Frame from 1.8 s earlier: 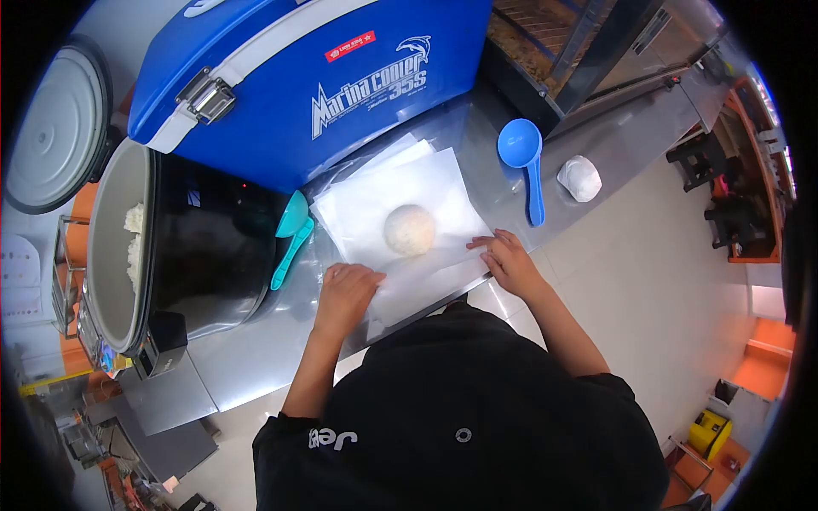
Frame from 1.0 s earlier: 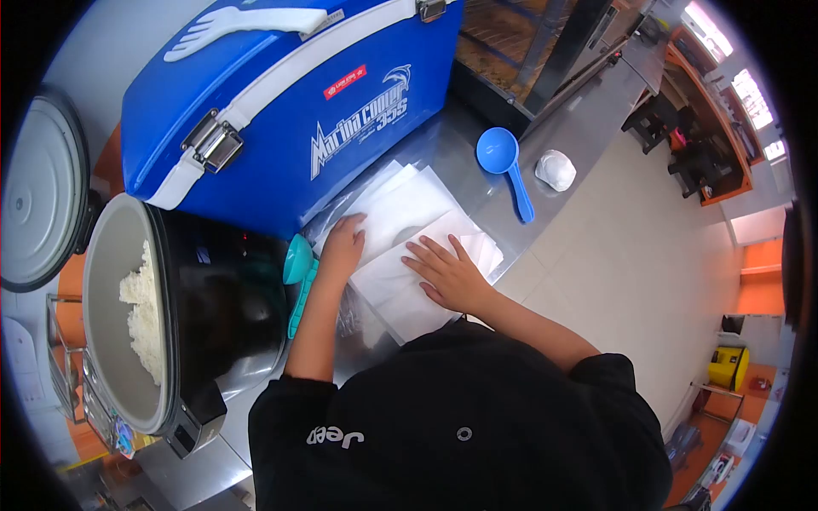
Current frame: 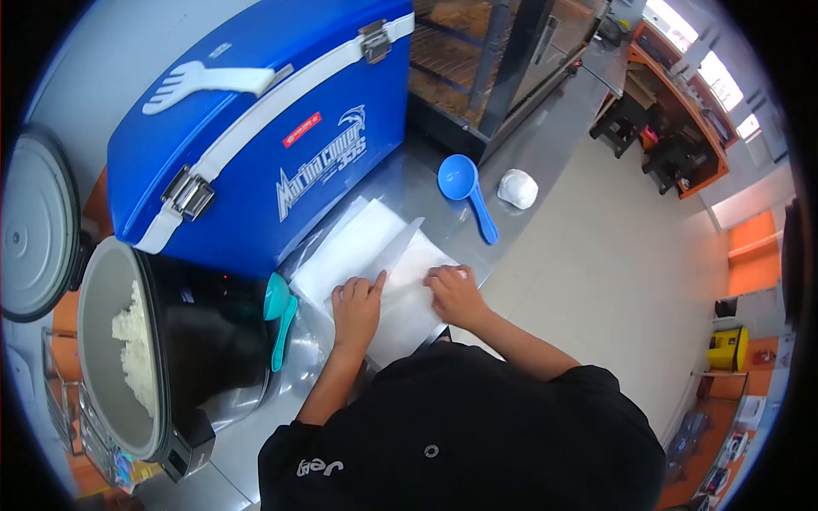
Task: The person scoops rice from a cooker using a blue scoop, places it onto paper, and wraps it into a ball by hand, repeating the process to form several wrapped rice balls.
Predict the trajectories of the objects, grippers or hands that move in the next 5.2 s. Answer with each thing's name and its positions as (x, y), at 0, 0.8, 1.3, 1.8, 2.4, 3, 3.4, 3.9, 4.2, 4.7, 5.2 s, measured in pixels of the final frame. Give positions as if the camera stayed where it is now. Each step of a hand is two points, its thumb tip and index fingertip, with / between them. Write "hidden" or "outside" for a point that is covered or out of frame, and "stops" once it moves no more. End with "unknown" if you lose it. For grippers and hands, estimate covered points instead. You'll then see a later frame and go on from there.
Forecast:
rice ball in white paper: (406, 278) (396, 284) (390, 282) (387, 278) (388, 276) (387, 277) (399, 285) (378, 313) (343, 349) (296, 390) (398, 317)
left hand: (374, 292)/(379, 273) (365, 306)/(373, 283) (372, 314)/(370, 299) (363, 303)/(351, 288) (370, 305)/(369, 301) (369, 300)/(356, 285) (387, 307)/(373, 286) (372, 326)/(335, 291) (332, 368)/(330, 330) (298, 394)/(283, 373) (401, 344)/(374, 301)
right hand: (438, 296)/(424, 278) (413, 265)/(398, 260) (427, 276)/(412, 271) (412, 264)/(398, 250) (419, 267)/(411, 265) (411, 266)/(406, 264) (419, 259)/(415, 259) (404, 283)/(400, 279) (366, 320)/(363, 317) (323, 372)/(307, 362) (393, 330)/(398, 289)

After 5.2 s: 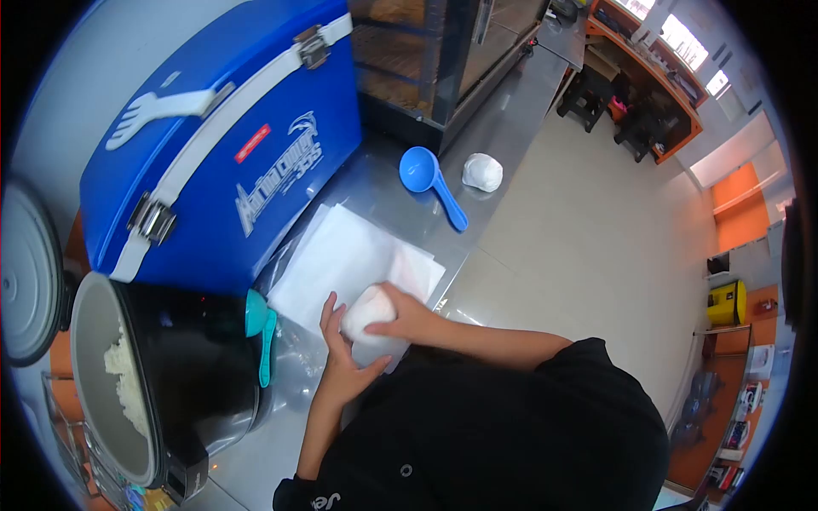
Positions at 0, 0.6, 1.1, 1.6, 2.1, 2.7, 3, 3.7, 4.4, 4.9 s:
rice ball in white paper: (369, 316) (489, 157) (481, 139) stops
rice ball in white paper: (482, 172) (482, 172) (465, 165) stops
stack of white wrapping papers: (351, 271) (351, 271) (351, 271) (351, 271) (355, 279) (364, 282) (373, 286) (360, 280) (364, 285) (348, 292)
left hand: (377, 343)/(343, 303) (363, 292)/(357, 269) (401, 294)/(372, 258) (413, 288)/(376, 251) (342, 272)/(315, 260) (317, 262)/(294, 249) (320, 258)/(311, 247) (309, 302)/(295, 304) (348, 327)/(328, 331) (324, 337)/(288, 348)
right hand: (368, 330)/(369, 289) (487, 150)/(492, 132) (466, 160)/(468, 138) (413, 281)/(407, 275) (427, 273)/(420, 263) (424, 288)/(421, 285) (407, 248)/(400, 213) (409, 247)/(406, 236) (416, 260)/(390, 245) (400, 262)/(383, 236)

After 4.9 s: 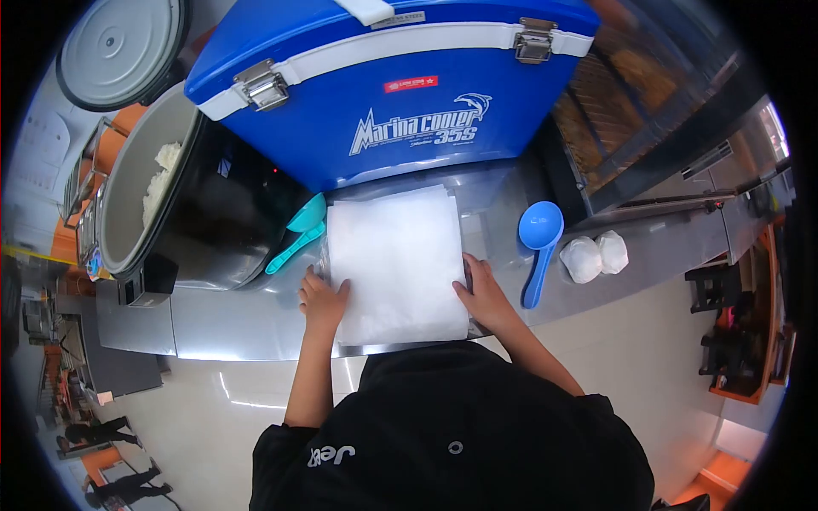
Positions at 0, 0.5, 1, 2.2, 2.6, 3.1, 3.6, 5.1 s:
blue plastic scoop: (541, 241) (541, 241) (541, 241) (494, 222) (511, 245) (520, 249) (502, 239) (548, 192)
stack of white wrapping papers: (396, 267) (418, 258) (430, 252) (414, 227) (403, 237) stops
left hand: (346, 282)/(311, 264) (380, 281)/(378, 250) (372, 260)/(351, 229) (450, 301)/(467, 259) (334, 267)/(335, 240) (330, 289)/(329, 263) (397, 219)/(398, 192) (271, 300)/(273, 283)
right hand: (456, 286)/(464, 252) (467, 261)/(477, 240) (488, 255)/(498, 230) (470, 261)/(508, 234) (484, 280)/(530, 257) (494, 280)/(537, 259) (480, 271)/(522, 248) (499, 228)/(518, 203)

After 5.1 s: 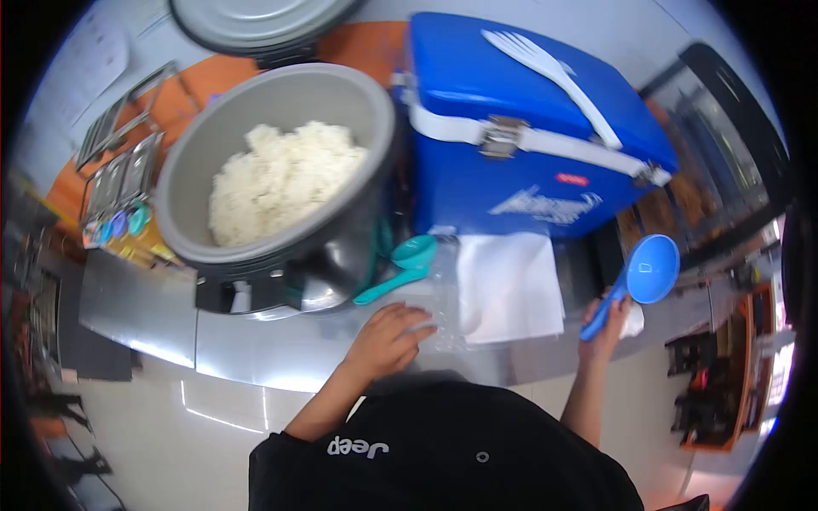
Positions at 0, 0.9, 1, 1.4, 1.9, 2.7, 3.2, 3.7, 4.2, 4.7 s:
blue plastic scoop: (642, 278) (292, 170) (291, 173) (284, 219) (258, 239) (286, 213) (282, 228) (251, 237) (216, 219) (220, 215)
dome-shaped portion of white rice: hidden hidden hidden hidden hidden hidden (273, 251) (244, 255) (201, 244) (209, 236)
left hand: (411, 335)/(429, 319) (262, 328)/(246, 313) (259, 325)/(242, 314) (222, 302)/(221, 285) (237, 314)/(239, 301) (229, 308)/(231, 298) (224, 304)/(231, 299) (233, 312)/(236, 312) (248, 317)/(238, 310) (251, 318)/(240, 311)
right hand: (615, 298)/(618, 282) (322, 150)/(304, 144) (318, 155)/(308, 148) (304, 205)/(295, 200) (295, 208)/(271, 212) (311, 181)/(298, 190) (307, 198)/(296, 204) (276, 220)/(271, 215) (245, 207)/(233, 190) (236, 207)/(234, 199)

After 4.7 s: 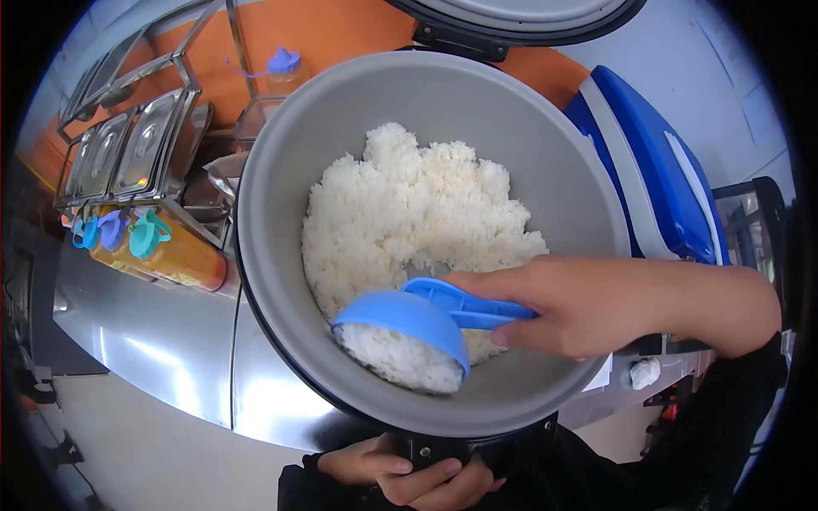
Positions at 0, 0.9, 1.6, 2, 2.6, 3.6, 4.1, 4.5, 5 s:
blue plastic scoop: (419, 319) (487, 178) (590, 255) (705, 342) (535, 246) (663, 414) (666, 412) (656, 406) (651, 402)
dome-shaped portion of white rice: (399, 356) (429, 137) (577, 171) (729, 300) (486, 229) (670, 391) (672, 398) (658, 392) (653, 389)
left hand: (511, 475)/(480, 466) (494, 469)/(479, 468) (484, 454)/(469, 460) (513, 446)/(529, 445) (487, 458)/(501, 450) (550, 373)/(549, 362) (587, 363)/(597, 346) (593, 382)/(604, 374) (595, 369)/(596, 343)
right hand: (492, 329)/(438, 287) (520, 221)/(468, 204) (604, 279)/(596, 293) (709, 351)/(698, 358) (568, 276)/(527, 241) (668, 422)/(656, 425) (668, 421)/(657, 421) (660, 412)/(650, 412) (654, 409)/(644, 410)

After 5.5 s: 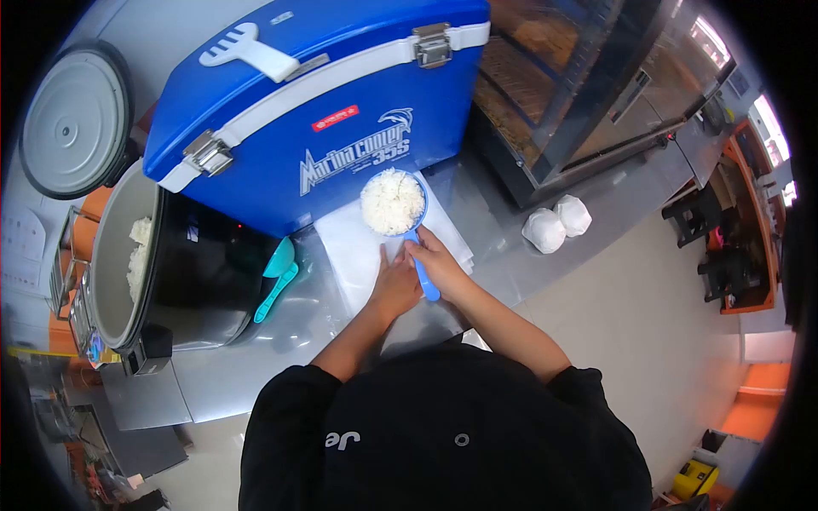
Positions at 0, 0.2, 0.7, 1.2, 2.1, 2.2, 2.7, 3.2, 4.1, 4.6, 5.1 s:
blue plastic scoop: (406, 230) (419, 226) (382, 238) (379, 239) (380, 234) (378, 229) (368, 237) (390, 237) (480, 212) (491, 207) (489, 210)
dome-shaped portion of white rice: (392, 202) (405, 206) hidden hidden hidden hidden hidden hidden (395, 238) stops
left hand: (422, 275)/(421, 251) (371, 261)/(364, 235) (346, 267)/(339, 243) (422, 296)/(430, 279) (431, 301)/(435, 271) (431, 300)/(435, 271) (436, 297)/(440, 272) (439, 296)/(444, 268) (411, 297)/(410, 282) (415, 287)/(413, 284) (412, 290)/(405, 272)
right hand: (408, 241)/(404, 230) (416, 239)/(419, 221) (421, 253)/(390, 231) (407, 249)/(380, 226) (397, 235)/(374, 212) (389, 222)/(369, 198) (373, 228)/(353, 218) (415, 243)/(387, 223) (490, 205)/(482, 194) (486, 246)/(474, 221) (443, 249)/(446, 246)

